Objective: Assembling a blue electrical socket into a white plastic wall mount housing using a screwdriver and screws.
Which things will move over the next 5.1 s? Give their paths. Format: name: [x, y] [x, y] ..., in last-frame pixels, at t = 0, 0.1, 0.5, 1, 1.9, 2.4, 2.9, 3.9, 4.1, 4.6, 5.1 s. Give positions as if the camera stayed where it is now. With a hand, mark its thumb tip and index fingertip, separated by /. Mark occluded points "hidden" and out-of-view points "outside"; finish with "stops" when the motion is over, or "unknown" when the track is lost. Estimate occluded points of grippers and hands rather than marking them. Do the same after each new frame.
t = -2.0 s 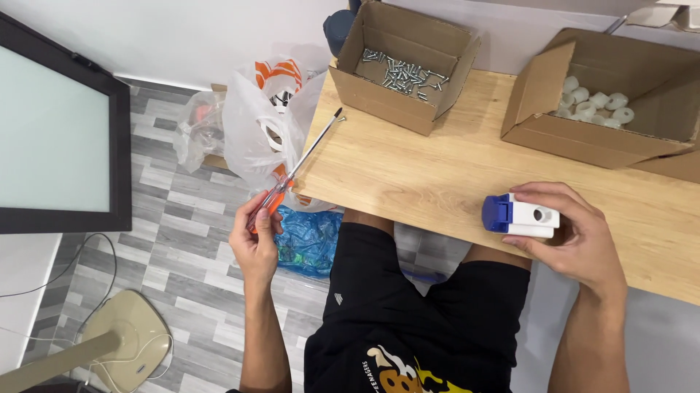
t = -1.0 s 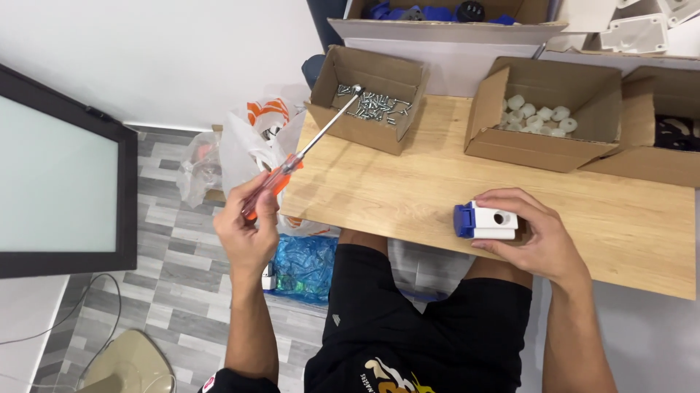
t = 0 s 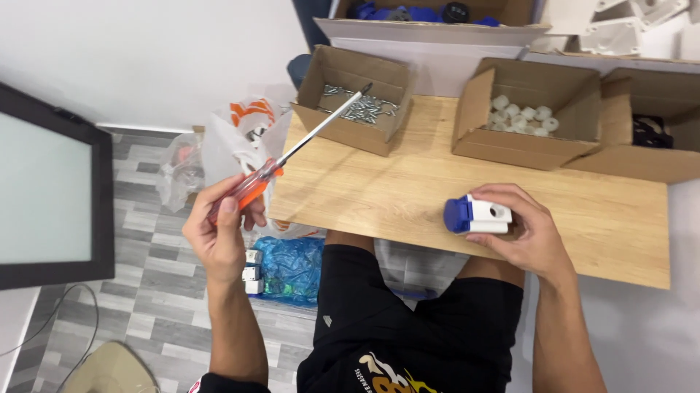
orange-handled screwdriver: [273, 168] [286, 176] [346, 213] [354, 180] [450, 162] [498, 179] [508, 165] [518, 170] [517, 172] [530, 173] [534, 175]
blue electrical socket: [458, 215] [466, 208] [490, 206] [481, 207] [481, 207] [489, 210] [482, 217] [483, 209] stops
white plastic wall mount housing: [490, 216] [501, 209] [494, 222] [475, 224] [472, 224] [477, 225] stops
small silver screw: hidden hidden [465, 212] [458, 216] [484, 213] hidden hidden hidden hidden hidden hidden
left hand: [230, 200]/[239, 179] [236, 208]/[248, 183] [303, 225]/[310, 206] [314, 195]/[298, 178] [451, 163]/[450, 109] [521, 198]/[536, 141] [543, 192]/[542, 121] [507, 178]/[569, 121] [516, 185]/[563, 129] [519, 187]/[561, 135] [522, 188]/[570, 135]
right hand: [466, 239]/[474, 196] [472, 230]/[487, 186] [472, 229]/[490, 180] [465, 231]/[478, 183] [464, 233]/[475, 187] [465, 231]/[478, 190] [463, 229]/[477, 195] [467, 225]/[477, 192] [461, 228]/[478, 200] [463, 228]/[477, 193] [463, 227]/[479, 189]

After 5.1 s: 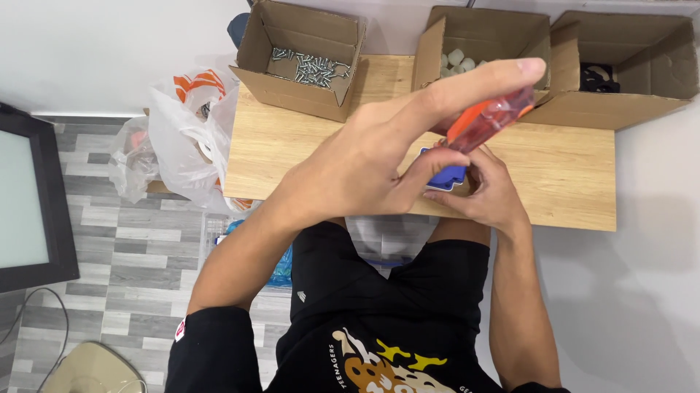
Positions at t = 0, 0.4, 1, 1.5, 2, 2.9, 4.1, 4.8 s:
orange-handled screwdriver: [477, 127] [471, 130] [466, 130] [461, 127] [463, 124] [448, 116] [375, 130] [264, 131]
white plastic wall mount housing: [440, 188] [419, 184] [449, 187] [447, 188] [443, 188] [437, 187] [424, 183] [420, 178]
small silver screw: hidden [417, 180] hidden hidden hidden hidden [409, 181] [411, 142]
left hand: [468, 142]/[509, 79] [479, 151]/[512, 77] [451, 145]/[522, 79] [471, 139]/[505, 67] [486, 140]/[493, 57] [441, 142]/[467, 62] [412, 154]/[385, 66] [238, 103]/[179, 108]
right hand: [426, 193]/[439, 153] [435, 186]/[444, 158] [436, 186]/[450, 172] [427, 188]/[440, 167] [425, 190]/[435, 161] [423, 195]/[437, 154] [425, 197]/[435, 148] [423, 198]/[432, 150]

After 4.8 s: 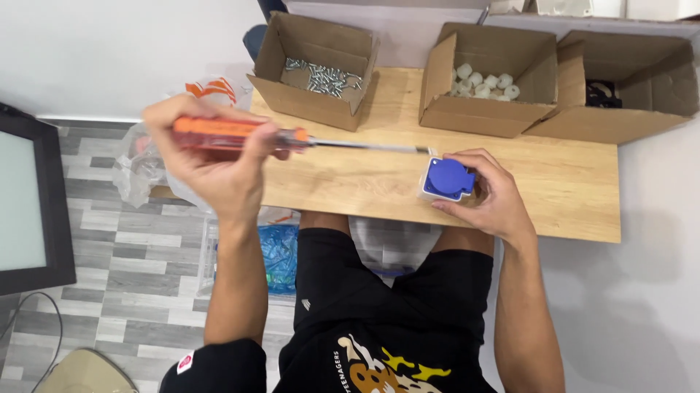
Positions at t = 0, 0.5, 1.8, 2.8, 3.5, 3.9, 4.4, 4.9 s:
orange-handled screwdriver: [290, 139] [243, 157] [271, 224] [329, 193] [429, 181] [443, 181] [498, 148] [537, 171]
blue electrical socket: [450, 178] [444, 176] [487, 152] [464, 193] stops
white plastic wall mount housing: [431, 188] [423, 184] [476, 167] [439, 195] [445, 193] [447, 191] [453, 213] [457, 216]
small silver screw: [432, 152] [342, 66] hidden hidden hidden hidden hidden hidden
left hand: [266, 112]/[211, 116] [234, 174]/[181, 191] [269, 256]/[243, 259] [306, 220]/[258, 183] [446, 204]/[425, 142] [468, 200]/[446, 142] [495, 160]/[541, 104] [528, 186]/[590, 134]
right hand: [433, 207]/[443, 160] [422, 181]/[447, 97] [473, 150]/[480, 157] [442, 218]/[450, 165] [444, 219]/[452, 166] [444, 217]/[452, 167] [446, 217]/[454, 171] [446, 216]/[463, 197]

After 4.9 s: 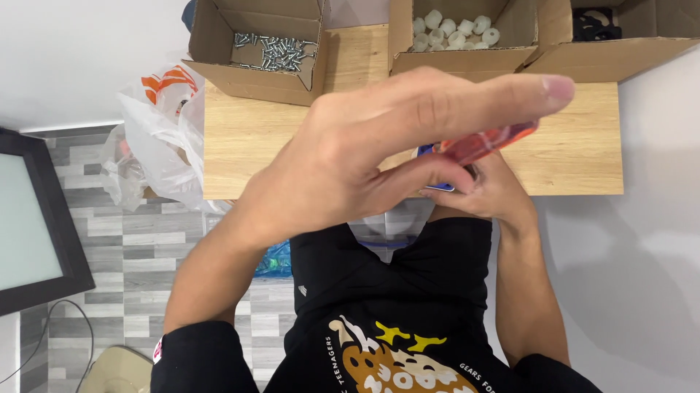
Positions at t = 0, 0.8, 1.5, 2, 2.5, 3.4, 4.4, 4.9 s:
orange-handled screwdriver: [479, 145] [483, 137] [491, 129] [480, 120] [486, 130] [481, 111] [488, 182] [478, 141]
blue electrical socket: [436, 167] [432, 161] [438, 160] [443, 171] [449, 165] [444, 170] [453, 170] [434, 164]
left hand: [472, 164]/[535, 93] [498, 176]/[544, 71] [443, 154]/[565, 80] [426, 149]/[573, 54] [503, 152]/[554, 60] [431, 149]/[565, 35] [411, 181]/[568, 119] [459, 167]/[510, 87]
right hand: [424, 191]/[440, 169] [425, 188]/[439, 159] [430, 188]/[440, 169] [423, 190]/[429, 148] [432, 173]/[445, 159] [422, 189]/[425, 142] [440, 192]/[443, 157] [424, 185]/[436, 166]

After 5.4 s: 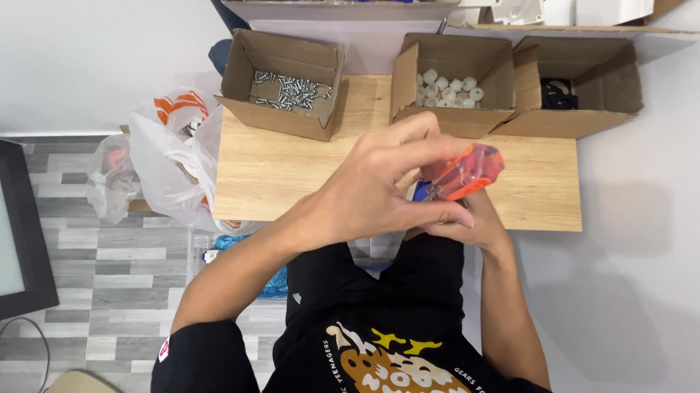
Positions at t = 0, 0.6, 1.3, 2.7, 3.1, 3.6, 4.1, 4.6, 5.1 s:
orange-handled screwdriver: [462, 177] [466, 189] [466, 179] [250, 192] [419, 224] [406, 214] [332, 122] [375, 181] [369, 197]
white plastic wall mount housing: hidden [423, 215] [418, 214] [416, 209] [416, 189] [409, 212] [411, 208] [413, 212] [420, 214]
left hand: [469, 230]/[484, 155] [457, 211]/[467, 157] [438, 202]/[451, 190] [332, 177]/[335, 163] [399, 214]/[407, 196] [388, 201]/[398, 191] [336, 134]/[327, 108] [366, 177]/[362, 172] [419, 205]/[415, 179]
right hand: [420, 219]/[424, 186] [419, 221]/[422, 188] [412, 227]/[424, 185] [410, 227]/[419, 175] [409, 226]/[417, 174] [409, 226]/[417, 175] [409, 228]/[419, 172] [410, 225]/[427, 168] [411, 225]/[426, 167]

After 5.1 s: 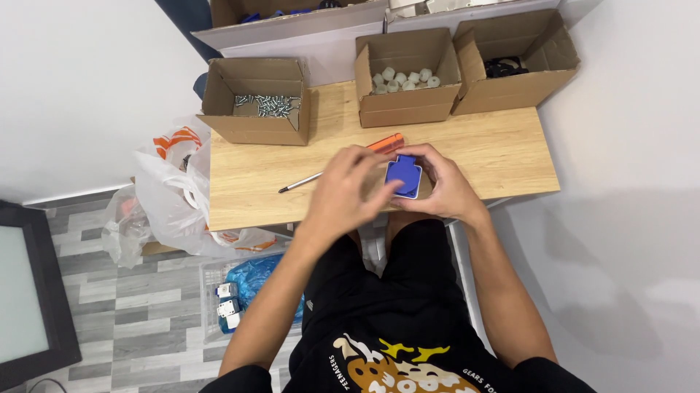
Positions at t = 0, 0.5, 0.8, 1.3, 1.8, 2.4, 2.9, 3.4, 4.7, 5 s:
blue electrical socket: [402, 178] [396, 162] [358, 181] [351, 221] [343, 220] [299, 223] [328, 232] [345, 236] [364, 257] [364, 257]
white plastic wall mount housing: [400, 195] [411, 182] [403, 170] stops
black rubber gasket: hidden hidden [358, 183] [353, 225] [349, 226] [440, 193] hidden hidden hidden hidden
left hand: [394, 183]/[386, 160] [402, 165]/[397, 134] [334, 175]/[357, 146] [329, 206]/[353, 192] [324, 216]/[343, 201] [272, 222]/[281, 201] [307, 235]/[313, 206] [321, 241]/[333, 206] [338, 256]/[359, 218] [340, 257]/[358, 220]
right hand: [394, 207]/[398, 150] [398, 204]/[402, 154] [391, 198]/[395, 143] [363, 213]/[356, 199] [356, 219]/[353, 217] [479, 205]/[475, 211] [557, 94]/[565, 76] [400, 229]/[408, 214] [354, 283]/[374, 247] [353, 284]/[372, 248]

